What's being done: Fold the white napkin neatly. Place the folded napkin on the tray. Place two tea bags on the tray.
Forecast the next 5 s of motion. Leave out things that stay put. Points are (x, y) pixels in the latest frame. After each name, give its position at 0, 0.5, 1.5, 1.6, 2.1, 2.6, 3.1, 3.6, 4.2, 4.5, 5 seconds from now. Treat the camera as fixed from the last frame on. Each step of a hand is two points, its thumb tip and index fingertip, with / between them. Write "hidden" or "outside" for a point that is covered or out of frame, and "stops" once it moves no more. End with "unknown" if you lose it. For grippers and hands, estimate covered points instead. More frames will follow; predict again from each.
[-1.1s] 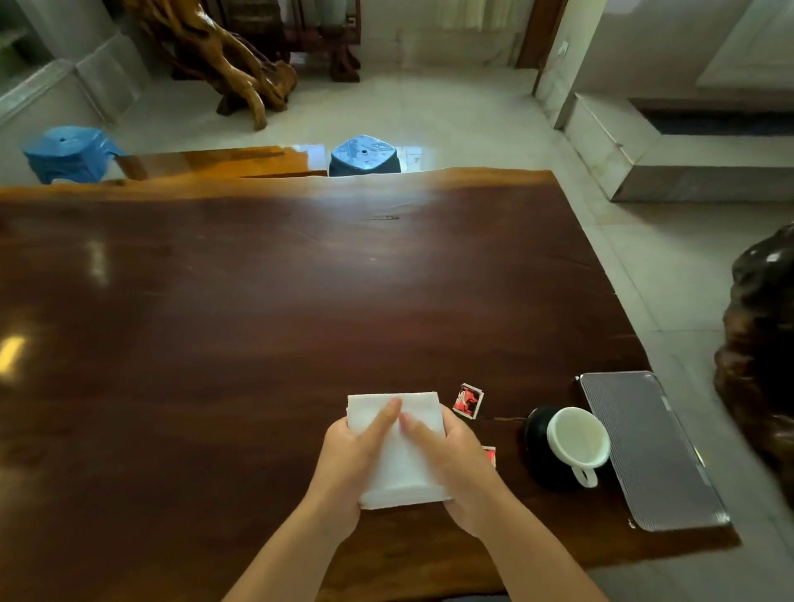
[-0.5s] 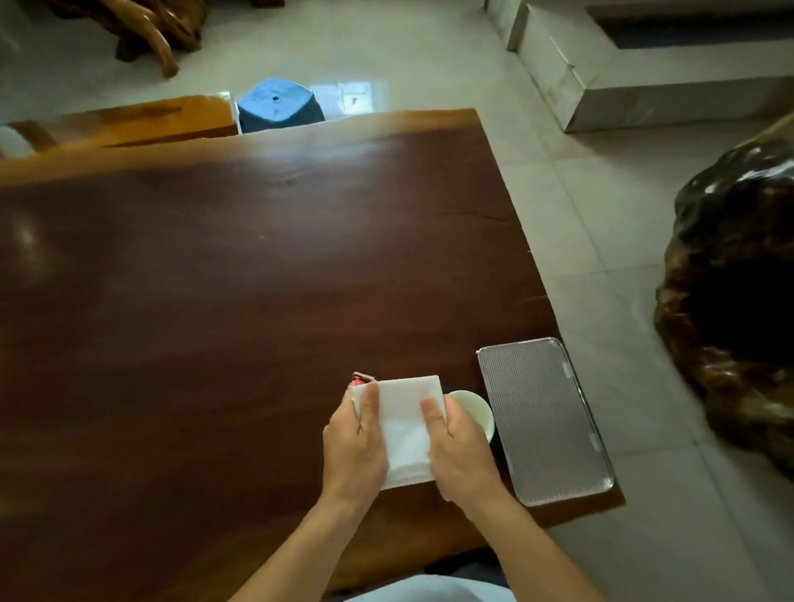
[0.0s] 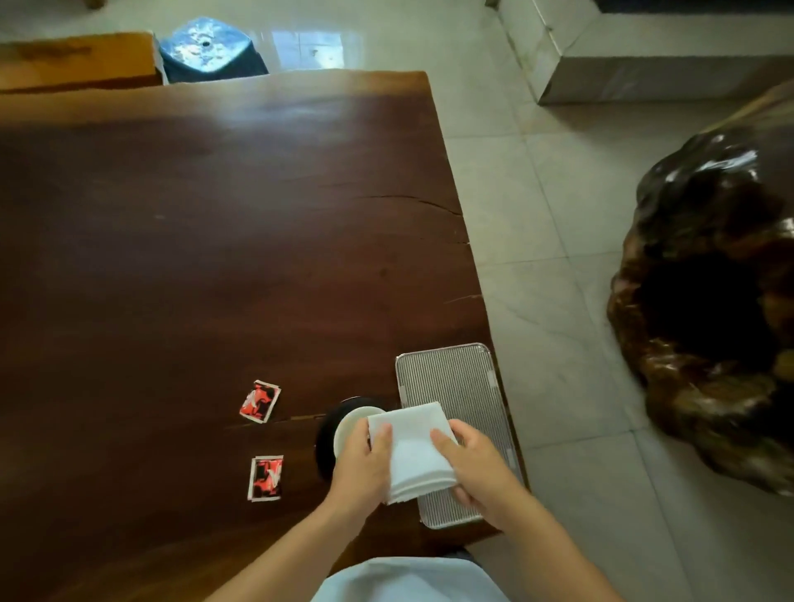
folded white napkin: (414, 452) (449, 383) stops
red tea bag packet: (259, 401) (259, 401) (259, 401) (259, 401) (259, 401) (259, 394) (217, 469) (238, 530) (351, 541) (387, 512) (385, 487)
red tea bag packet: (266, 478) (266, 478) (266, 478) (266, 478) (266, 478) (269, 484) (264, 494) (254, 520) (375, 525) (412, 508) (406, 476)
left hand: (387, 423)/(393, 422) (440, 405)/(433, 394) (393, 386)/(388, 375) (356, 379)/(352, 368) (218, 444)/(209, 430) (255, 428)/(274, 383) (231, 458)/(222, 433) (240, 498)/(248, 484) (359, 522)/(362, 491) (394, 496)/(385, 487) (410, 485)/(389, 463)
right hand: (430, 431)/(424, 433) (473, 405)/(472, 388) (474, 388)/(472, 381) (458, 385)/(454, 378) (289, 415)/(286, 402) (284, 486)/(264, 448) (262, 501)/(265, 465) (246, 515)/(263, 491) (387, 524)/(382, 511) (419, 500)/(408, 498) (405, 477)/(409, 443)

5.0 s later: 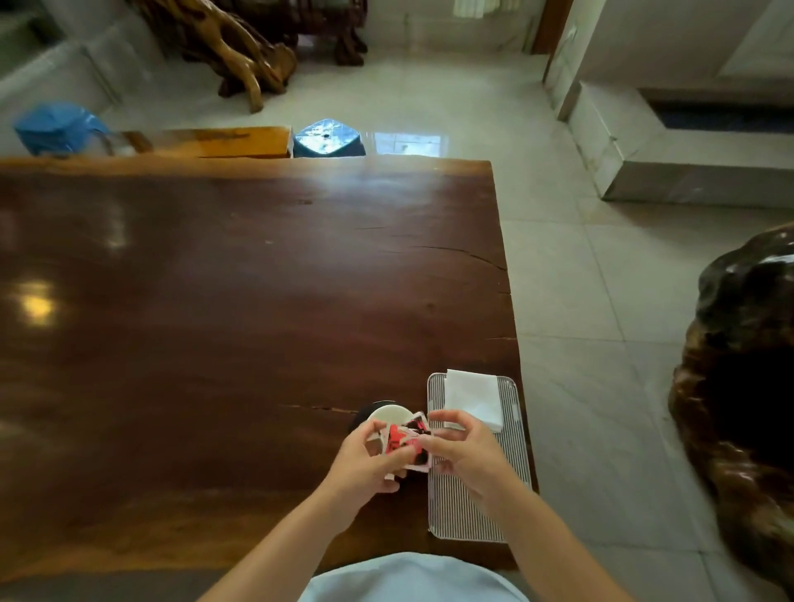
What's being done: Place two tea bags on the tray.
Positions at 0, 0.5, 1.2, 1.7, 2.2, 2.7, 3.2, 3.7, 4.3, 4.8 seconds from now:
red tea bag packet: (398, 447) (399, 455) (396, 465) (386, 496) (385, 493) (391, 486) (391, 493) (397, 490) (376, 503) (332, 437)
red tea bag packet: (417, 442) (410, 456) (401, 457) (398, 485) (408, 492) (400, 482) (404, 488) (407, 489) (420, 486) (471, 457)
left hand: (419, 447)/(405, 431) (404, 442)/(422, 451) (394, 449)/(414, 445) (410, 480)/(419, 479) (411, 489)/(402, 466) (406, 488)/(405, 475) (412, 491)/(404, 476) (412, 499)/(416, 484) (376, 484)/(391, 488) (335, 423)/(334, 421)
right hand: (416, 440)/(424, 417) (407, 445)/(402, 439) (384, 451)/(396, 445) (390, 475)/(400, 460) (406, 476)/(406, 468) (395, 477)/(395, 470) (391, 484)/(392, 480) (410, 481)/(405, 476) (413, 485)/(411, 477) (464, 459)/(463, 451)

